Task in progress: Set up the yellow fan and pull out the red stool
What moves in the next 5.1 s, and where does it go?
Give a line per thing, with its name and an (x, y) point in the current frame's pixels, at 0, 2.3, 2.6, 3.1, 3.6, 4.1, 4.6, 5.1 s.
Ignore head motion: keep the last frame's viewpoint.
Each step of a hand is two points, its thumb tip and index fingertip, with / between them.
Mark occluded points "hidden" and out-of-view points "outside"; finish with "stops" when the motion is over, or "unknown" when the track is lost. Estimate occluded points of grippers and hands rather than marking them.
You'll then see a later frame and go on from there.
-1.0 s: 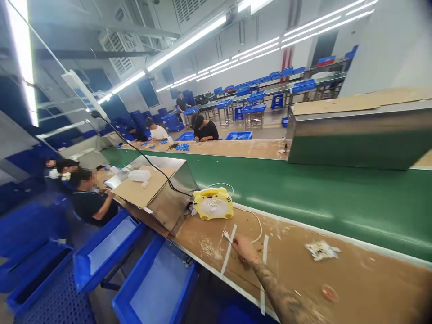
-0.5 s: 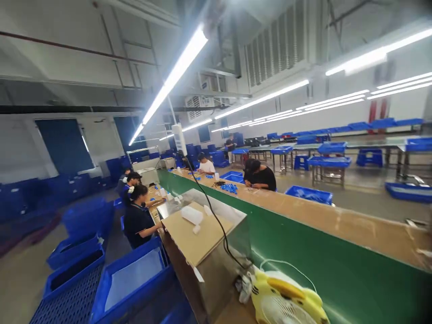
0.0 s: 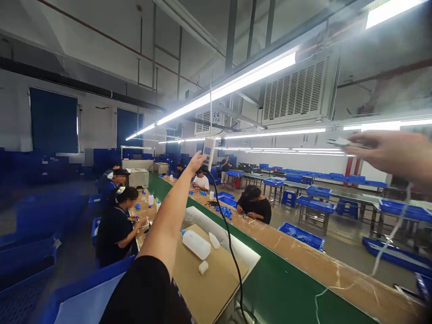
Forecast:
white power plug with cord: (342, 142) (231, 158) (231, 158) (231, 158) hidden hidden hidden hidden
white power strip: (209, 153) (222, 152) (221, 154) (221, 156) (221, 156) hidden hidden hidden
left hand: (207, 157)/(205, 153) (222, 157)/(220, 154) (217, 159)/(214, 158) (229, 196)/(226, 193) (272, 267)/(271, 265) (299, 301)/(300, 303) outside outside/(279, 323)
right hand: (331, 145)/(339, 146) (294, 276)/(293, 273) outside outside outside outside outside unknown

